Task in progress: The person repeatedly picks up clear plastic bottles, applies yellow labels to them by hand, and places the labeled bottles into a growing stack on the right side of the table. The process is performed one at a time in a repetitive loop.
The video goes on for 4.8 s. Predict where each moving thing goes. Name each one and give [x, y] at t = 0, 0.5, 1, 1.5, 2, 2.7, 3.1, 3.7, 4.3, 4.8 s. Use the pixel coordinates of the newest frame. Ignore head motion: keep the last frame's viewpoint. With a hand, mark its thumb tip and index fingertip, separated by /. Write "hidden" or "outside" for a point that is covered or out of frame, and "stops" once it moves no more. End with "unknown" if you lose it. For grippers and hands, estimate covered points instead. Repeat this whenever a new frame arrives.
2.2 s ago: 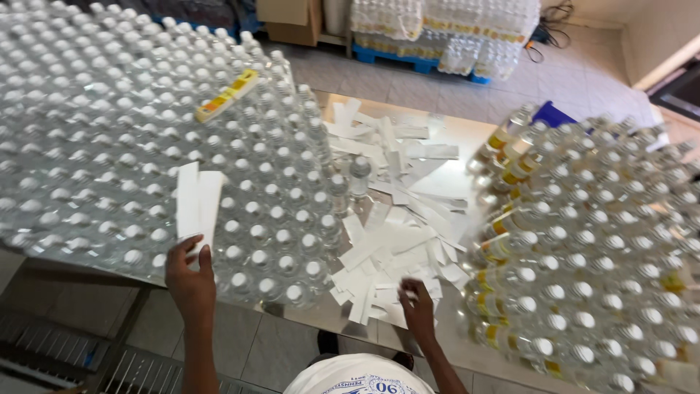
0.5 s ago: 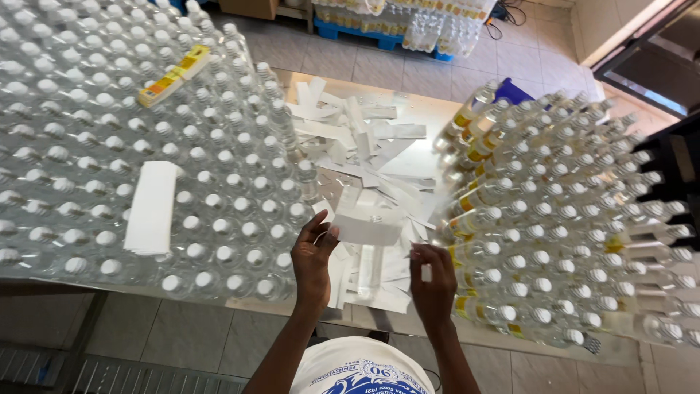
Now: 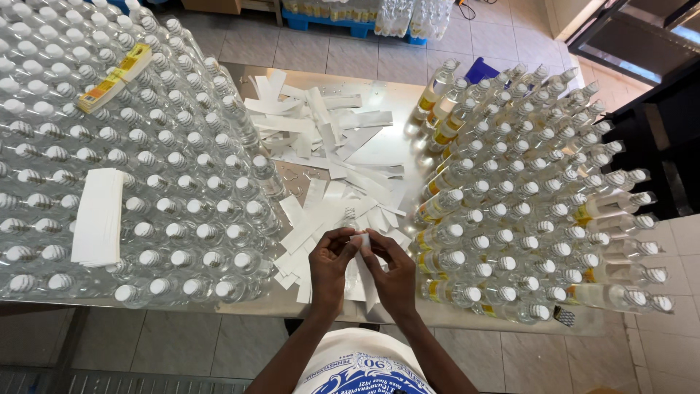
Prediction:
yellow label with white back: [365, 263] [368, 260] [346, 258] [361, 250] [362, 285] [374, 236] [341, 251] [353, 258] [350, 266] [351, 267]
white backing paper strip: hidden hidden hidden hidden [341, 265] [312, 214] hidden hidden hidden hidden
left hand: [359, 238]/[353, 229] [372, 248]/[365, 237] [346, 237]/[342, 225] [337, 251]/[349, 239] [333, 234]/[348, 249] [310, 243]/[324, 246] [310, 243]/[334, 251] [345, 263]/[337, 262] [343, 269]/[334, 270] [341, 269]/[335, 270]
right hand: [362, 250]/[368, 231] [382, 248]/[380, 248] [400, 260]/[397, 251] [381, 251]/[377, 248] [365, 259]/[362, 255] [375, 262]/[369, 251] [379, 283]/[370, 278] [362, 277]/[362, 274] [358, 271]/[363, 274] [359, 270]/[363, 273]

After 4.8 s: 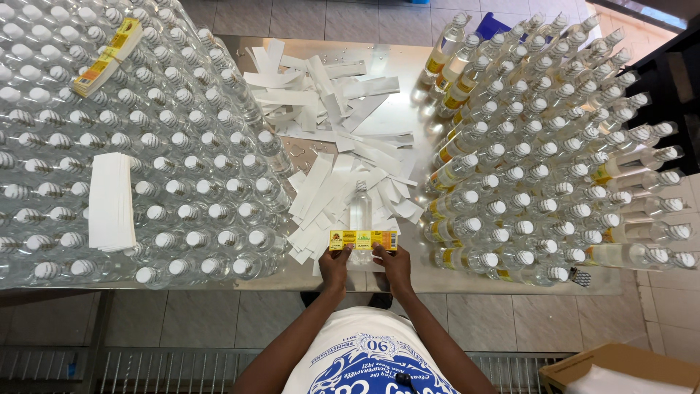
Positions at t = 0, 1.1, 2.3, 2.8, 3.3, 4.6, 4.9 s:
clear plastic bottle with white cap: [360, 219] [363, 194] [417, 232] [441, 285] [489, 272] [486, 258] [486, 258]
yellow label with white back: [363, 240] [356, 230] [394, 238] [416, 283] [462, 271] hidden [466, 262]
left hand: [354, 242]/[347, 244] [353, 229]/[346, 230] [396, 262]/[387, 224] [412, 300]/[427, 256] [379, 281]/[379, 257] [432, 260]/[411, 226] [337, 244]/[341, 233]
right hand: [372, 242]/[376, 244] [368, 236]/[389, 219] [379, 249]/[406, 210] [412, 290]/[444, 276] [452, 276]/[498, 265] [466, 283]/[495, 280] [401, 281]/[399, 278]

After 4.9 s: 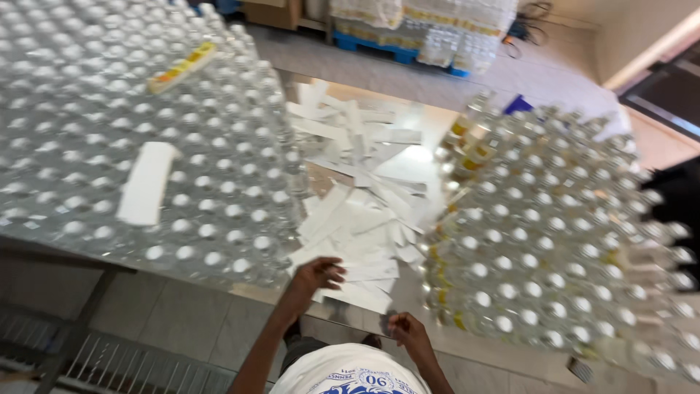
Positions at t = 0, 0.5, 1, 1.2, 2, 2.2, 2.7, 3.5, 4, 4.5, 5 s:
clear plastic bottle with white cap: [271, 250] [271, 250] [262, 251] [318, 217] [343, 218] stops
yellow label with white back: hidden [143, 193] [136, 186] [129, 184] [347, 231] [350, 235] [356, 253] [345, 244] [358, 249] [364, 242] [388, 233]
white backing paper strip: hidden hidden hidden hidden hidden hidden hidden hidden hidden [354, 247] [330, 232]
left hand: [335, 272]/[341, 262] [132, 224]/[105, 219] [120, 214]/[107, 211] [95, 207]/[92, 205] [305, 225]/[301, 216] [329, 227]/[327, 217] [353, 239]/[355, 231] [329, 222]/[327, 210] [354, 231]/[354, 217] [363, 249]/[375, 237] [304, 229]/[310, 232]
right hand: [392, 326]/[391, 323] [290, 283]/[288, 243] [272, 272]/[291, 246] [322, 252]/[339, 242] [387, 250]/[395, 251] [381, 254]/[382, 244] [351, 247]/[359, 234] [390, 275]/[386, 277] [373, 252]/[371, 249] [362, 252]/[360, 246] [423, 243]/[419, 240]

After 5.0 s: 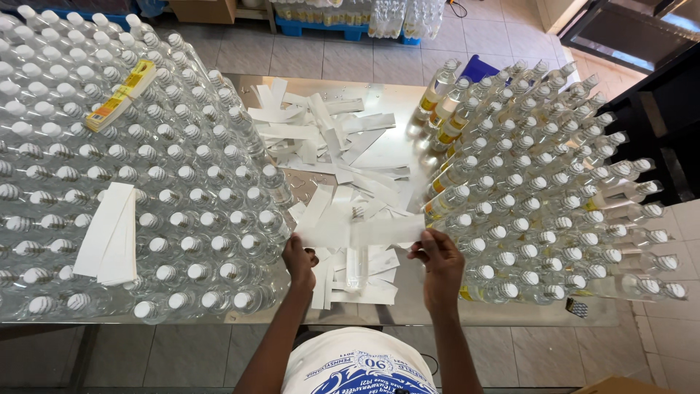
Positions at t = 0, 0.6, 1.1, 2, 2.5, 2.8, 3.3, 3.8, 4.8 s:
clear plastic bottle with white cap: [357, 254] [357, 254] [357, 254] [357, 254] [357, 254] [357, 254] [357, 254] [357, 254] [359, 236]
yellow label with white back: [388, 230] [364, 236] [358, 253] [350, 260] [363, 262] [362, 263] [362, 265] [362, 267] [351, 264]
white backing paper strip: [325, 233] [311, 219] [311, 219] hidden hidden hidden hidden hidden hidden
left hand: [297, 235]/[303, 237] [317, 246]/[345, 252] [342, 253]/[342, 248] [345, 265]/[341, 262] stops
right hand: [425, 234]/[422, 232] [375, 263]/[369, 260] [393, 273]/[388, 270] [378, 268]/[371, 270] [377, 272]/[375, 275] [374, 269]/[376, 272] [376, 271]/[377, 270] [375, 271]/[377, 273] [370, 274]/[395, 265]

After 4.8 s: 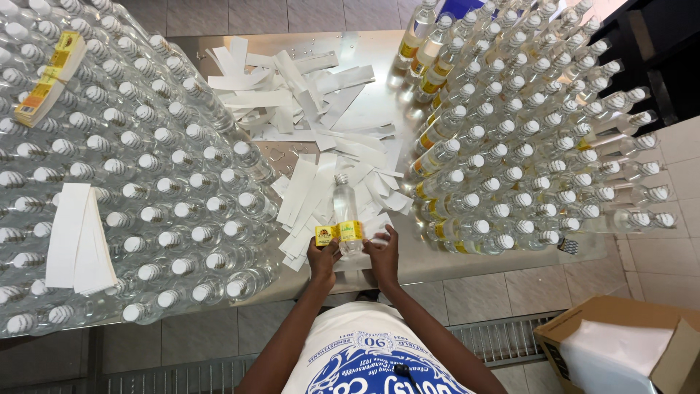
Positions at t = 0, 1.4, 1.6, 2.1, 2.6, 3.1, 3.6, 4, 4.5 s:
clear plastic bottle with white cap: [346, 213] [386, 223] [392, 236] [459, 273] [514, 252] [510, 256] stops
clear plastic bottle with white cap: [247, 285] [247, 285] [247, 285] [247, 285] [247, 285] [247, 285] [247, 285] [249, 287] [345, 214]
yellow label with white back: [342, 232] [372, 236] [376, 246] [435, 269] [484, 253] hidden hidden hidden hidden
yellow label with white back: hidden hidden hidden hidden hidden hidden [69, 245] [62, 229] [158, 197]
left hand: [338, 236]/[330, 234] [370, 261]/[362, 225] [380, 264]/[370, 226] [417, 280]/[421, 244] [399, 268]/[397, 250] [310, 245]/[312, 231] [53, 278]/[28, 275] [75, 255]/[44, 249] [137, 242]/[101, 223]
right hand: [363, 240]/[388, 227] [365, 253]/[375, 211] [365, 260]/[379, 217] [438, 283]/[462, 273] [482, 255]/[515, 256] [397, 263]/[397, 267] [279, 299]/[263, 259] [249, 303]/[249, 269] [336, 221]/[364, 213]

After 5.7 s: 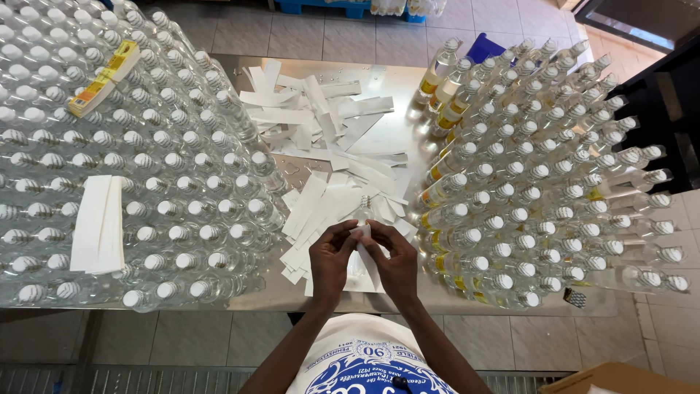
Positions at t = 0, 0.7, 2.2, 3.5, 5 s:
clear plastic bottle with white cap: [369, 213] [369, 213] [369, 213] [369, 213] [339, 226]
yellow label with white back: [366, 254] [330, 234] [364, 290] [344, 248] [326, 239]
left hand: [360, 232]/[357, 221] [313, 216]/[305, 205] [359, 250]/[363, 248] [336, 241]/[333, 233] [308, 238]/[309, 232]
right hand: [363, 240]/[368, 222] [377, 260]/[376, 258] [369, 256]/[367, 252] [359, 283]/[353, 280] [332, 264]/[349, 245]

